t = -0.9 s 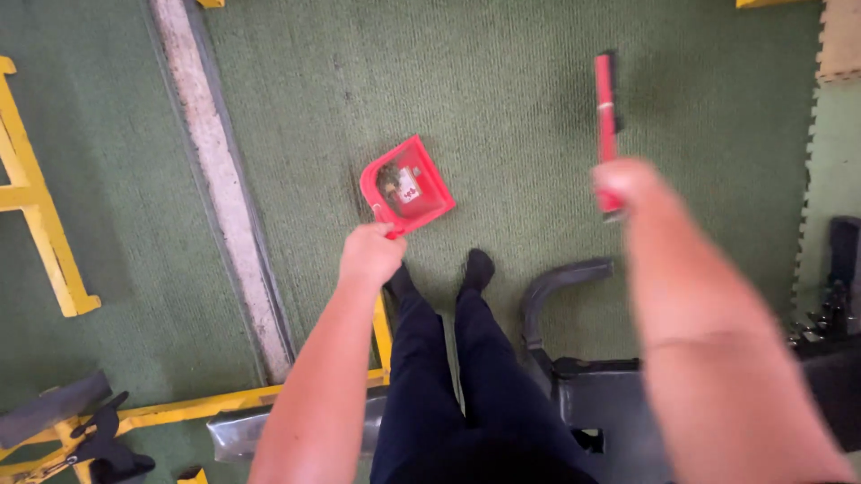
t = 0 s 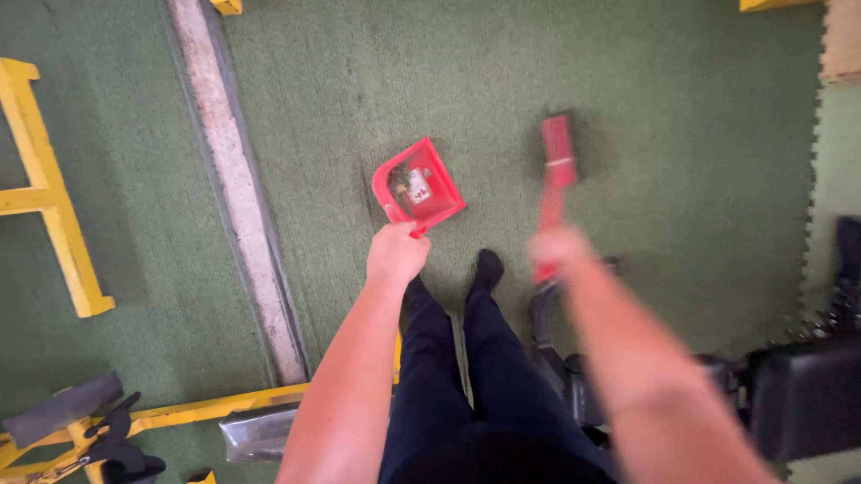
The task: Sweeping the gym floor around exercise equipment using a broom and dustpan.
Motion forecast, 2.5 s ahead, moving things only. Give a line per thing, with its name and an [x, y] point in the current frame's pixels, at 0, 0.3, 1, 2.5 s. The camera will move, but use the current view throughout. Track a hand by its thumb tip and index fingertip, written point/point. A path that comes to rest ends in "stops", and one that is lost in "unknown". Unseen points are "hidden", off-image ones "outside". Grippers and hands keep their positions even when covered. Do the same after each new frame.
red long-handled dustpan: [417, 187] [403, 197] [323, 119] [315, 80]
red broom: [556, 186] [464, 228] [609, 72] [410, 107]
left hand: [422, 238]/[415, 224] [374, 248]/[373, 245] [298, 176]/[300, 169] [296, 138]/[297, 133]
right hand: [539, 253]/[544, 260] [504, 304]/[496, 280] [646, 149]/[649, 143] [490, 180]/[481, 154]

